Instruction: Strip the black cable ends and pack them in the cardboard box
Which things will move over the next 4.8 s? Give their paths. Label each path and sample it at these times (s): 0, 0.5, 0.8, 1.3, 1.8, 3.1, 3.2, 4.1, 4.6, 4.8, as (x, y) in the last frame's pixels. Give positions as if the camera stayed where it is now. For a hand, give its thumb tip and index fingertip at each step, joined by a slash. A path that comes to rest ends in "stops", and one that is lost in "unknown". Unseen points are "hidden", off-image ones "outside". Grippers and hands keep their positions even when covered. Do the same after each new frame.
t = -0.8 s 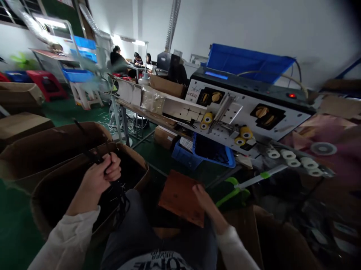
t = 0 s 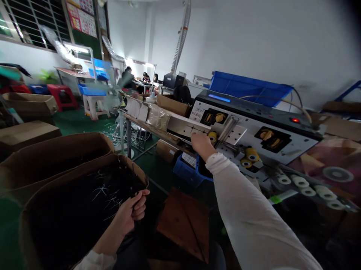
bundle of black cables: (135, 204) (146, 195) (149, 183) (147, 160) (126, 147) (124, 125) (121, 121) (110, 136) (124, 156) (124, 159)
left hand: (143, 192)/(148, 193) (154, 184)/(158, 186) (160, 173)/(166, 175) (159, 156)/(160, 157) (140, 139)/(142, 139) (137, 120)/(141, 124) (137, 115)/(139, 119) (126, 126)/(127, 135) (135, 154)/(136, 161) (135, 152)/(135, 160)
right hand: (195, 140)/(194, 138) (193, 140)/(193, 138) (189, 163)/(187, 162) (190, 261)/(193, 262) (203, 243)/(202, 243) (184, 213)/(183, 206) (178, 206)/(176, 199) (184, 158)/(181, 154) (183, 136)/(183, 134) (182, 135)/(183, 135)

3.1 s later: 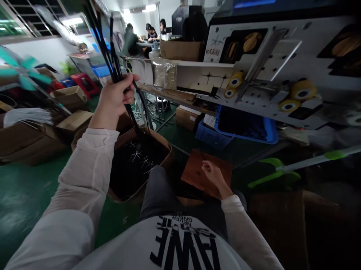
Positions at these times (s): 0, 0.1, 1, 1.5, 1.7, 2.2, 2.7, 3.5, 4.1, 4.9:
bundle of black cables: (120, 84) (114, 78) (107, 95) (131, 117) (132, 121) (172, 120) (153, 105) (138, 105) (154, 117) (154, 116)
single black cable: (211, 175) (211, 175) (211, 175) (211, 175) (211, 175) (211, 175) (211, 175) (211, 175) (204, 163) (183, 130)
left hand: (132, 75)/(137, 78) (128, 67)/(132, 72) (118, 82)/(123, 92) (140, 114)/(144, 121) (140, 113)/(143, 121) (182, 113)/(187, 116) (164, 94)/(167, 99) (145, 96)/(150, 98) (168, 115)/(169, 118) (173, 113)/(176, 119)
right hand: (204, 167)/(203, 163) (197, 162)/(195, 157) (197, 115)/(195, 112) (196, 90)/(197, 89) (195, 89)/(197, 89) (192, 139)/(193, 137) (225, 182)/(225, 185) (238, 187)/(235, 188) (211, 168)/(209, 167) (186, 132)/(185, 134)

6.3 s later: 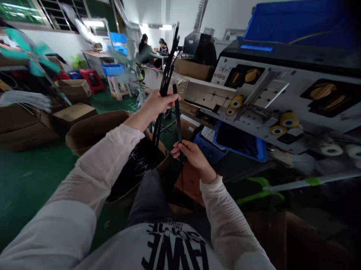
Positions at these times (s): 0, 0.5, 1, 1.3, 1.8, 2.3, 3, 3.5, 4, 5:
bundle of black cables: (163, 94) (151, 76) (149, 80) (148, 83) (171, 127) (155, 139) (152, 155) (163, 137) (174, 125) (140, 102)
single black cable: (179, 131) (174, 105) (172, 104) (174, 118) (207, 200) (196, 182) stops
left hand: (179, 97)/(179, 101) (171, 46)/(172, 50) unknown
right hand: (178, 144)/(175, 147) (173, 164)/(171, 166) (173, 167)/(172, 169) (183, 171)/(183, 175) (225, 264)/outside (235, 254)/(237, 258) (207, 107)/(208, 106) (208, 112)/(207, 114) unknown

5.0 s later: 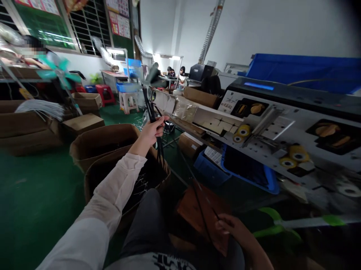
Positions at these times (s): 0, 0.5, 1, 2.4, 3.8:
bundle of black cables: (154, 124) (144, 119) (144, 122) (177, 139) (148, 119)
left hand: (166, 117)/(167, 119) (155, 111)/(157, 113) (151, 115)/(152, 120) (189, 135)/(189, 139) (151, 111)/(155, 118)
right hand: (218, 220)/(214, 218) (211, 210)/(210, 214) (209, 172)/(205, 168) (223, 237)/(224, 240) (240, 213)/(239, 210)

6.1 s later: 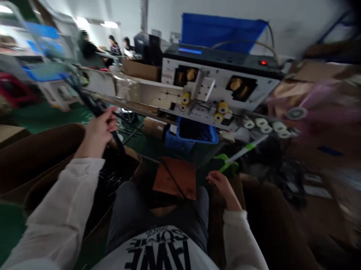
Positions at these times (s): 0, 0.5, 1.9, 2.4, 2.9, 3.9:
bundle of black cables: (104, 120) (104, 127) (129, 143) (126, 138) (124, 134) (123, 85)
single black cable: (174, 178) (174, 178) (166, 164) (157, 165) (154, 163) (142, 130)
left hand: (114, 110)/(118, 109) (116, 122)/(120, 122) (143, 141)/(145, 145) (142, 138)/(144, 141) (142, 133)/(144, 138) (143, 86)/(139, 91)
right hand: (209, 177)/(209, 176) (214, 188)/(213, 186) (164, 157)/(164, 155) (154, 160)/(155, 159) (151, 157)/(153, 156) (141, 138)/(138, 143)

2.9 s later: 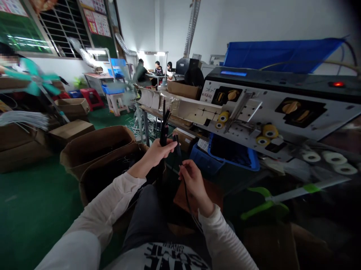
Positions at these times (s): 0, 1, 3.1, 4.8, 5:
bundle of black cables: (163, 141) (172, 102) (180, 121) (202, 131) (189, 124)
single black cable: (183, 173) (179, 140) (235, 140) (250, 151) (228, 139)
left hand: (178, 143)/(178, 147) (187, 103)/(183, 107) (184, 110)/(185, 112) (210, 119)/(212, 126) (198, 113)/(198, 118)
right hand: (181, 166)/(182, 166) (176, 147)/(172, 151) (290, 163)/(283, 168) (290, 181)/(283, 183) (258, 157)/(260, 164)

